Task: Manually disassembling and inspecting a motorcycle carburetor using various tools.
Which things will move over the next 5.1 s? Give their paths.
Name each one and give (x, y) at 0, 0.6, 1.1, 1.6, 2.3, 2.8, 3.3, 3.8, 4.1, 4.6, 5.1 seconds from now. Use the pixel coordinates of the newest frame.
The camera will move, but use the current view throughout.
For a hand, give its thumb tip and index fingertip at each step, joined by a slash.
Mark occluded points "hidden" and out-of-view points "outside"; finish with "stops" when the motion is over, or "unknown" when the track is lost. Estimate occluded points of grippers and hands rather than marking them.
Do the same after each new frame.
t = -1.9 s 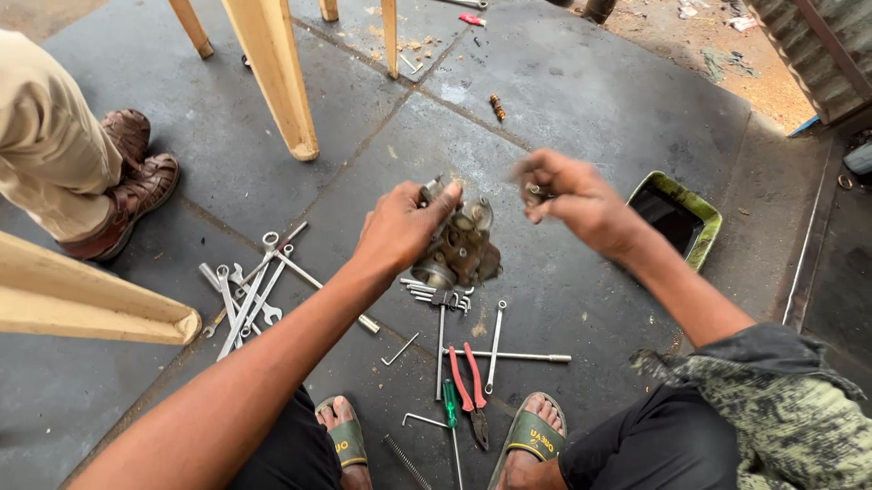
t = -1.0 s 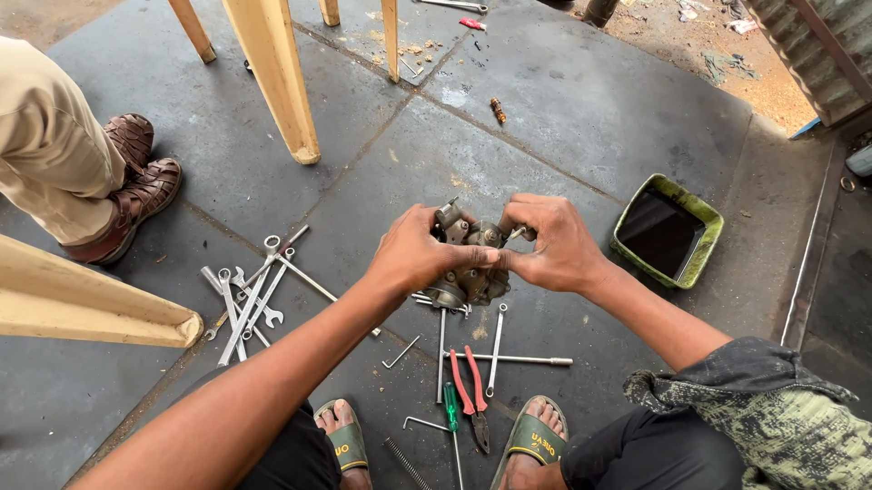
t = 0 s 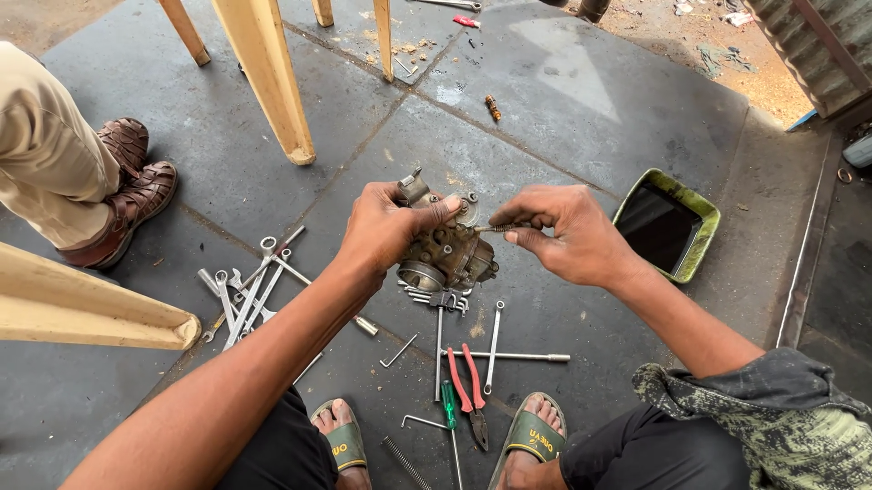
dirty metal carburetor: (441, 242) (441, 242) (441, 225) (436, 219) (434, 219) (439, 220) (441, 217) (444, 217) (442, 216) (440, 221) (440, 226)
adjustment screw with spring: (496, 229) (497, 244) (491, 218) (492, 210) (493, 212) (494, 215) (494, 211) (495, 214) (491, 218) (493, 216) (489, 223)
left hand: (458, 209)/(446, 210) (457, 200)/(447, 209) (440, 182)/(439, 187) (431, 174)/(429, 180) (431, 172)/(429, 180) (436, 174)/(432, 184) (413, 144)/(432, 181) (414, 145)/(434, 181) (428, 154)/(434, 179) (409, 147)/(430, 186) (411, 151)/(429, 188)
right hand: (505, 239)/(493, 225) (510, 254)/(507, 241) (498, 229)/(501, 217) (508, 226)/(504, 208) (502, 233)/(513, 235) (507, 224)/(511, 227) (512, 212)/(515, 229) (499, 223)/(516, 218) (509, 211)/(515, 244) (490, 235)/(519, 224) (496, 237)/(521, 237)

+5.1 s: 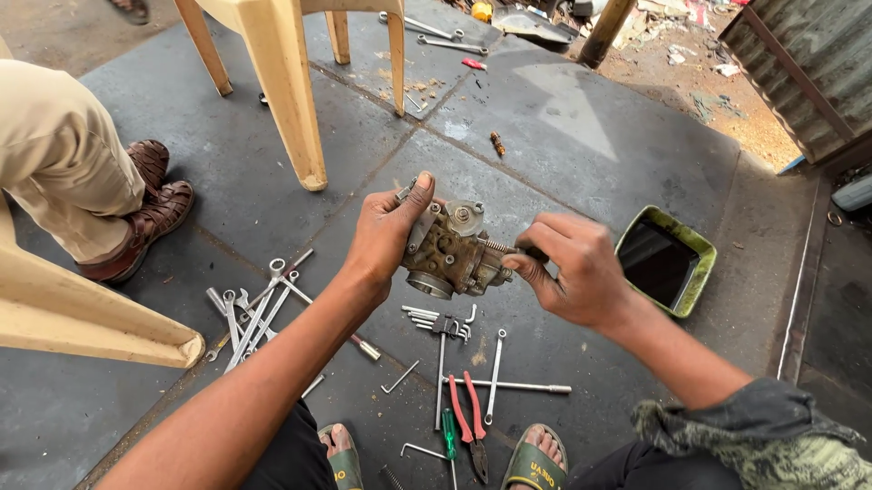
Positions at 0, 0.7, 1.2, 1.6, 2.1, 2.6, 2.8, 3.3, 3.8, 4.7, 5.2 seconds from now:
dirty metal carburetor: (451, 248) (462, 246) (461, 254) (462, 243) (459, 258) (466, 257) (462, 258) (464, 265) (454, 261) (454, 252) (446, 252)
adjustment screw with spring: (499, 246) (509, 246) (511, 248) (510, 242) (509, 250) (510, 247) (506, 259) (507, 262) (507, 264) (497, 241) (491, 247)
left hand: (427, 178)/(442, 212) (438, 182)/(450, 207) (432, 179)/(448, 221) (436, 180)/(451, 206) (425, 182)/(446, 221) (431, 187)/(441, 231) (455, 193)/(445, 216) (475, 218)/(452, 233) (441, 193)/(437, 236) (427, 188)/(439, 214) (421, 185)/(417, 216)
right hand: (505, 260)/(528, 261) (529, 239)/(552, 281) (503, 263)/(535, 254) (529, 231)/(550, 278) (505, 257)/(530, 246) (534, 243)/(545, 278) (514, 246)/(527, 233) (465, 277)/(494, 244) (512, 285)/(520, 267) (510, 237)/(519, 258) (506, 236)/(516, 273)

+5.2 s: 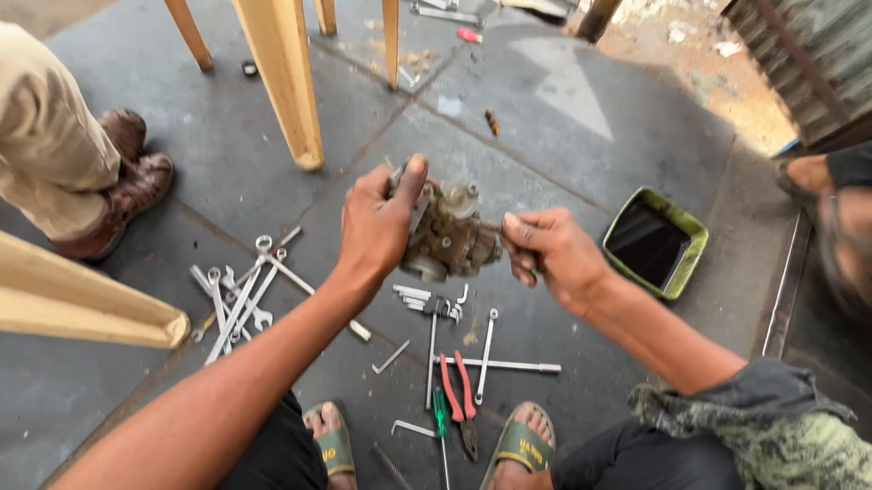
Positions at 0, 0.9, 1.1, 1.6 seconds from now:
dirty metal carburetor: (446, 231) (437, 246) (431, 250) (431, 253)
adjustment screw with spring: (492, 227) (482, 232) (477, 236) (475, 244)
left hand: (422, 160)/(416, 194) (402, 177)/(414, 219) (394, 179)/(415, 214) (400, 177)/(411, 208)
right hand: (508, 216)/(517, 254) (498, 227)/(513, 261) (477, 248)/(507, 240) (488, 236)/(511, 269)

